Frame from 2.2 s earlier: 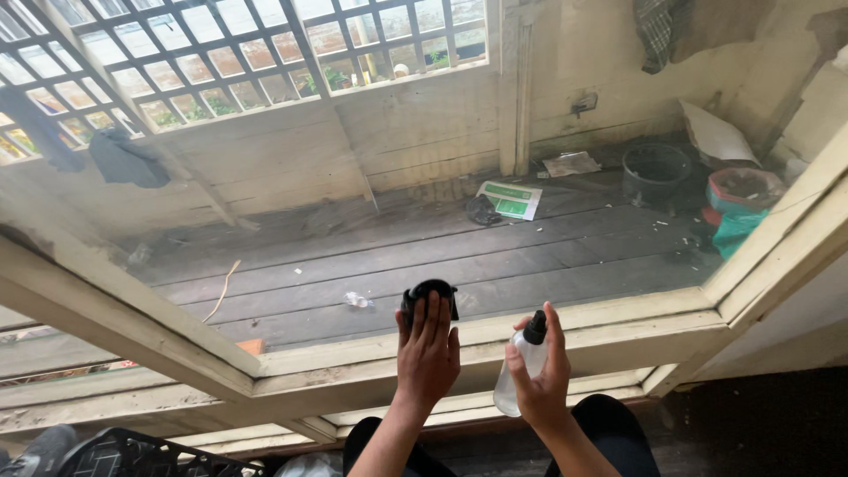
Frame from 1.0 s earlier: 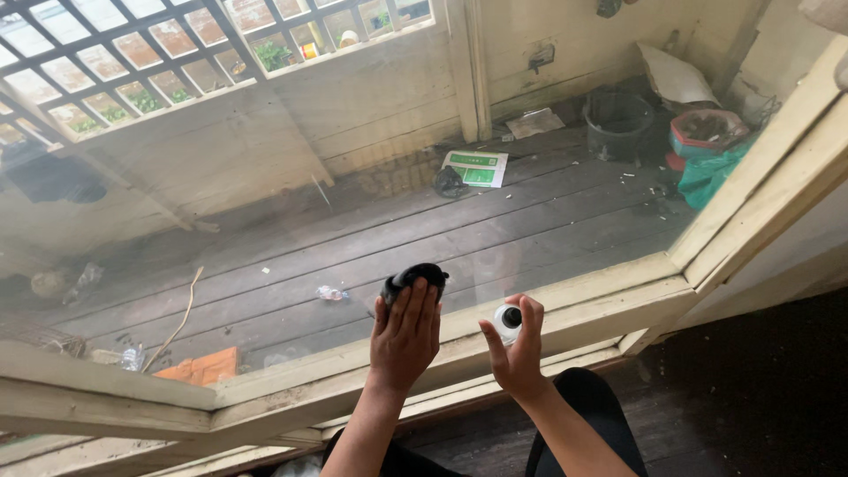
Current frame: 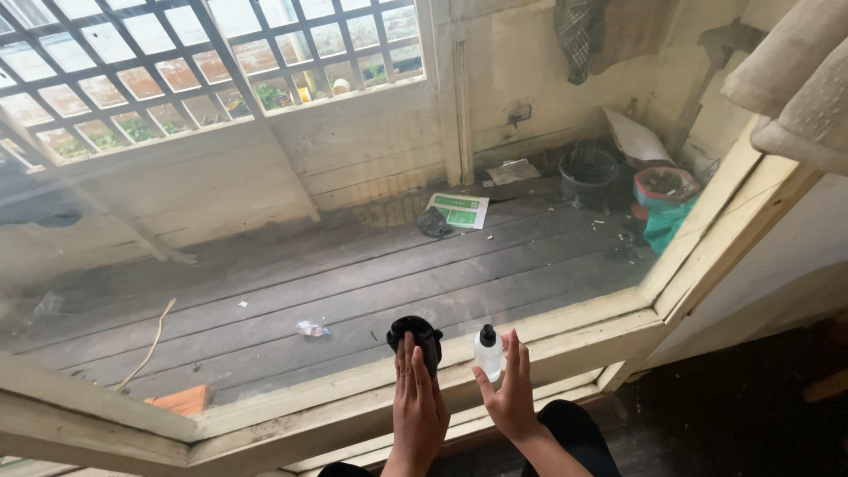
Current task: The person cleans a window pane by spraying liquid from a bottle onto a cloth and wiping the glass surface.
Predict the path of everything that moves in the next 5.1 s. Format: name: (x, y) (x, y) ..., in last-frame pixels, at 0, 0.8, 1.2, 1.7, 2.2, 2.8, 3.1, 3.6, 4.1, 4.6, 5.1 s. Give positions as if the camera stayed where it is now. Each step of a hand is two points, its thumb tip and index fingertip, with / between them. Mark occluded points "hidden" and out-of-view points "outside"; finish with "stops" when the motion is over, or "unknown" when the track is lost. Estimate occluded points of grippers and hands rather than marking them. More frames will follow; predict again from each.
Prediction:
black cloth: (415, 339) (389, 348) (337, 371) (282, 387) (282, 385) (284, 393) (267, 425) (263, 414) (270, 342) (318, 357) (302, 319)
clear spray bottle with black nozzle: (489, 355) (488, 352) (460, 395) (382, 394) (341, 395) (336, 397) (358, 403) (384, 394) (416, 373) (430, 360) (428, 371)
left hand: (431, 378)/(414, 347) (410, 378)/(380, 348) (366, 386)/(318, 365) (310, 390)/(259, 378) (313, 389)/(267, 383) (300, 401)/(258, 382) (278, 428)/(234, 413) (286, 418)/(226, 412) (316, 341)/(252, 347) (376, 358)/(321, 354) (367, 333)/(311, 313)
right hand: (476, 367)/(511, 328) (474, 358)/(495, 325) (448, 382)/(467, 333) (366, 387)/(375, 343) (331, 380)/(343, 318) (317, 393)/(317, 371) (335, 398)/(339, 371) (360, 391)/(374, 359) (398, 380)/(415, 346) (410, 372)/(435, 331) (420, 374)/(436, 334)

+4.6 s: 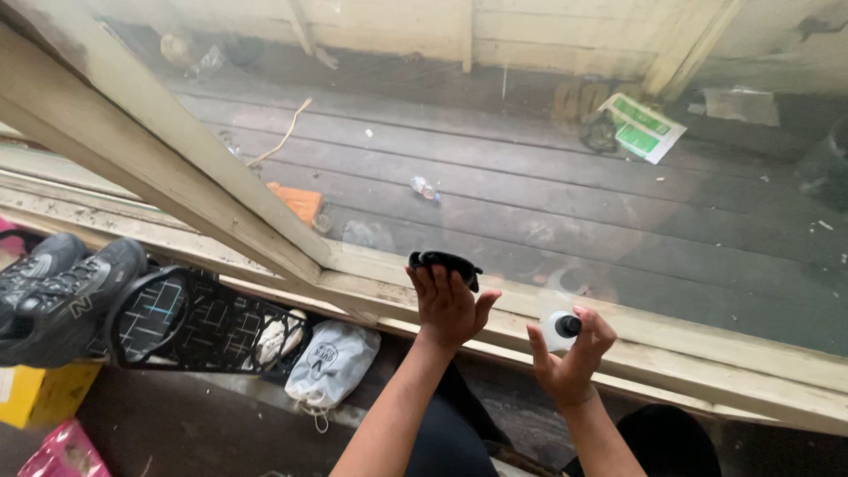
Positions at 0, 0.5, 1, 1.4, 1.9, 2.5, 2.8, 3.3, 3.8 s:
black cloth: (445, 268) (452, 230) (479, 189) (478, 260) (458, 278) (460, 300) (462, 301) (479, 245) (450, 298)
clear spray bottle with black nozzle: (560, 331) (559, 360) stops
left hand: (499, 294)/(453, 271) (511, 275)/(467, 230) (481, 227)/(539, 215) (483, 283)/(531, 278) (456, 305)/(490, 296) (450, 305)/(455, 319) (455, 290)/(458, 303) (462, 231)/(464, 242) (443, 293)/(444, 293)
right hand: (529, 327)/(586, 309) (552, 348)/(604, 328) (544, 301)/(557, 273) (539, 301)/(553, 282) (482, 327)/(499, 295) (485, 330)/(503, 300) (486, 337)/(511, 290) (498, 327)/(528, 265) (463, 334)/(472, 306)

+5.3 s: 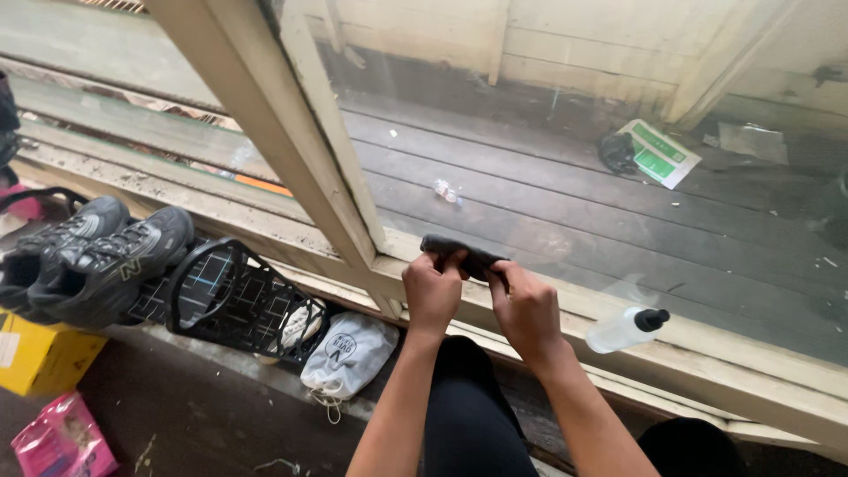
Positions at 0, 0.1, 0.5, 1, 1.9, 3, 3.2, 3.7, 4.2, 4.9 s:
black cloth: (466, 256) (464, 262) (448, 252) (415, 187) (526, 280) (648, 258) (645, 262) (635, 260) (592, 254) (658, 295)
clear spray bottle with black nozzle: (624, 330) (624, 330) (624, 330) (624, 330) (624, 330) (624, 330) (624, 330) (624, 330) (624, 330) outside
left hand: (459, 251)/(460, 255) (456, 256)/(458, 263) (444, 246)/(444, 258) (408, 176)/(408, 202) (521, 269)/(513, 285) (647, 261)/(630, 265) (645, 267)/(627, 268) (652, 269)/(630, 264) (588, 259)/(582, 250) (649, 298)/(642, 283)
right hand: (491, 271)/(497, 265) (487, 277)/(491, 271) (478, 270)/(482, 262) (450, 216)/(459, 210) (557, 286)/(561, 284) (668, 313)/(700, 274) (658, 319)/(691, 280) (650, 319)/(677, 280) (585, 324)/(639, 300) outside

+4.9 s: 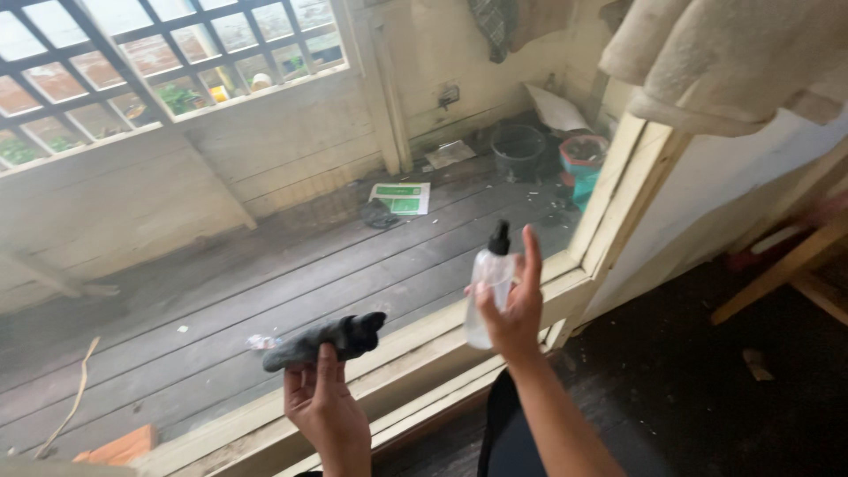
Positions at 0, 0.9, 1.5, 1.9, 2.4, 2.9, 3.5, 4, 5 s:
black cloth: (327, 342) (469, 247) (469, 248) (456, 264) (451, 265) (476, 238) (535, 203) (546, 190) (580, 166)
clear spray bottle with black nozzle: (489, 291) (673, 170) (603, 210) (530, 277) (514, 294) (511, 285) stops
left hand: (321, 350)/(311, 343) (463, 253)/(457, 248) (460, 257)/(456, 256) (451, 271)/(449, 275) (444, 272)/(445, 274) (472, 252)/(471, 252) (517, 222)/(529, 226) (513, 227)/(512, 225) (545, 225)/(537, 213)
right hand: (482, 285)/(526, 232) (615, 174)/(685, 144) (581, 216)/(632, 188) (505, 282)/(528, 263) (494, 313)/(520, 292) (494, 314)/(524, 287) (557, 223)/(580, 191) (526, 211)/(560, 179) (579, 159)/(614, 133)

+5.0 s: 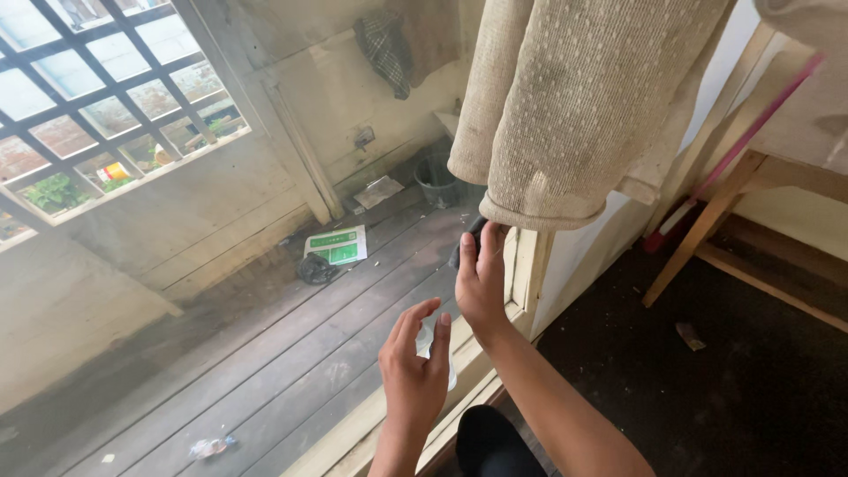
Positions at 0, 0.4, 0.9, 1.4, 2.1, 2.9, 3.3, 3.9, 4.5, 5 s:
black cloth: (470, 238) (418, 195) (464, 193) (471, 235) (460, 248) (443, 250) (480, 228) (391, 288) (493, 243) (405, 195)
left hand: (443, 315)/(435, 302) (429, 315)/(423, 302) (452, 356)/(448, 336) (442, 364)/(445, 347) (453, 363)/(442, 347) (451, 359)/(443, 344) (452, 360)/(443, 343) (453, 361)/(446, 344) (449, 362)/(441, 347) (447, 359)/(439, 343)
right hand: (467, 234)/(494, 201) (423, 224)/(430, 180) (459, 211)/(470, 168) (460, 273)/(463, 238) (449, 286)/(440, 268) (436, 293)/(425, 273) (470, 267)/(469, 233) (395, 322)/(372, 320) (477, 279)/(489, 246) (394, 264)/(387, 222)

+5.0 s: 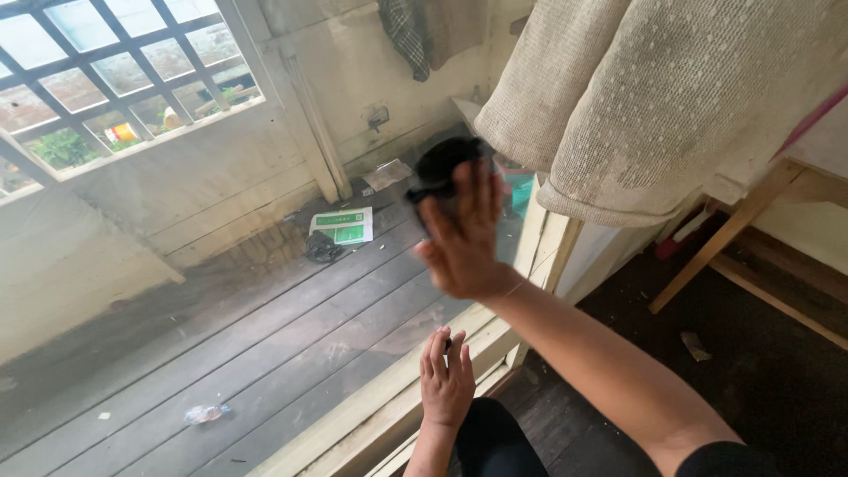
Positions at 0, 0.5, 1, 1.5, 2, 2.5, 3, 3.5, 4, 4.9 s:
black cloth: (448, 172) (478, 256) (523, 204) (501, 274) (465, 203) (489, 180) (538, 225) (515, 233) (461, 276) (512, 225)
right hand: (428, 246)/(427, 200) (475, 284)/(464, 278) (497, 250)/(514, 207) (487, 313)/(490, 283) (441, 272)/(446, 222) (465, 242)/(474, 191) (509, 256)/(541, 218) (488, 274)/(512, 230) (446, 318)/(443, 297) (482, 269)/(510, 219)

